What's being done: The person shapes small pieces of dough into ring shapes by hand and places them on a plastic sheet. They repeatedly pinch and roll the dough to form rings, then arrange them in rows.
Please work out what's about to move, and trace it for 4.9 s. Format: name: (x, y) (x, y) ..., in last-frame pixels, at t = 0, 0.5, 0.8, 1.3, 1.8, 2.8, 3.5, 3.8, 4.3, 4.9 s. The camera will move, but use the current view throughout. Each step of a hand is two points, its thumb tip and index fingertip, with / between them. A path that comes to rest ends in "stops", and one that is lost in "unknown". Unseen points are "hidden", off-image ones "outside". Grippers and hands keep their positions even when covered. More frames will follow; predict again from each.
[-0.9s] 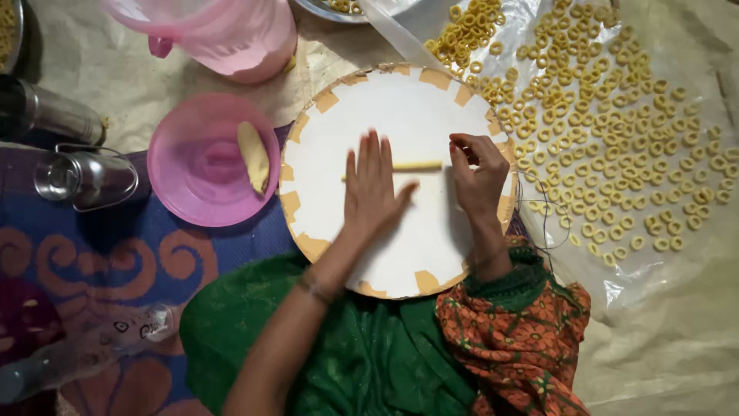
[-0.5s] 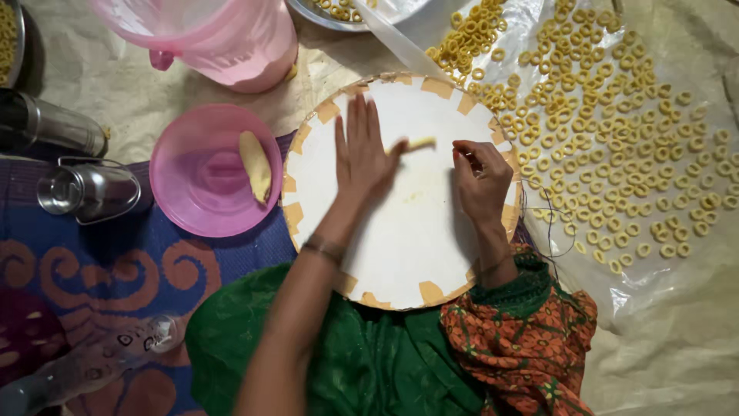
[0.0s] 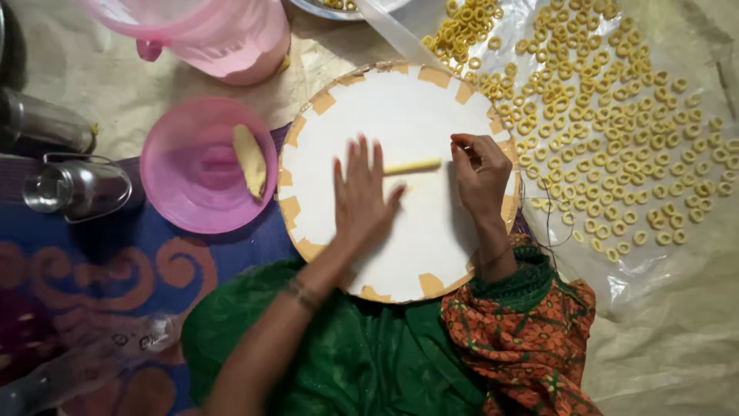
yellow dough rope: (390, 170) (375, 159) (385, 192) (360, 141) (369, 192) (378, 200) (386, 216) (379, 182) (391, 199) (375, 168)
left hand: (405, 186)/(373, 142) (388, 162)/(348, 120) (403, 236)/(365, 192) (365, 125)/(327, 85) (425, 211)/(387, 166) (451, 208)/(421, 163) (466, 254)/(445, 204) (456, 164)/(427, 121) (469, 213)/(443, 167) (452, 123)/(416, 80)
right hand: (456, 145)/(454, 136) (456, 145)/(454, 134) (456, 144)/(455, 136) (456, 145)/(455, 135) (456, 143)/(455, 135) (461, 145)/(461, 135) (464, 142)/(464, 131) (464, 141)/(466, 131) stops

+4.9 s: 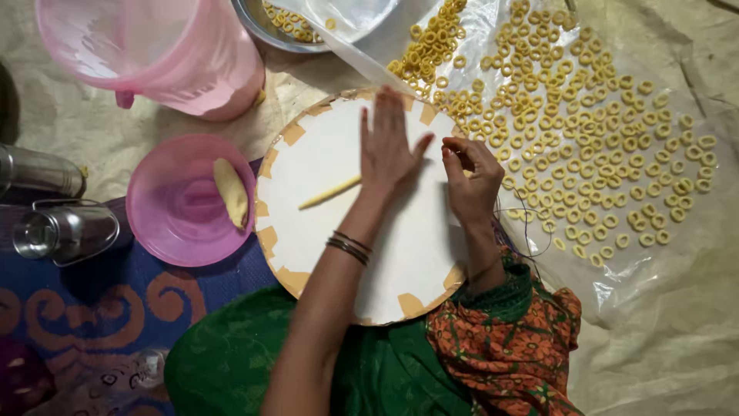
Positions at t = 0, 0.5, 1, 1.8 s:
yellow dough rope: (359, 180) (379, 220) (365, 174) (368, 183)
left hand: (431, 131)/(392, 91) (449, 252)/(416, 204) (419, 134)/(380, 96) (419, 155)/(382, 112)

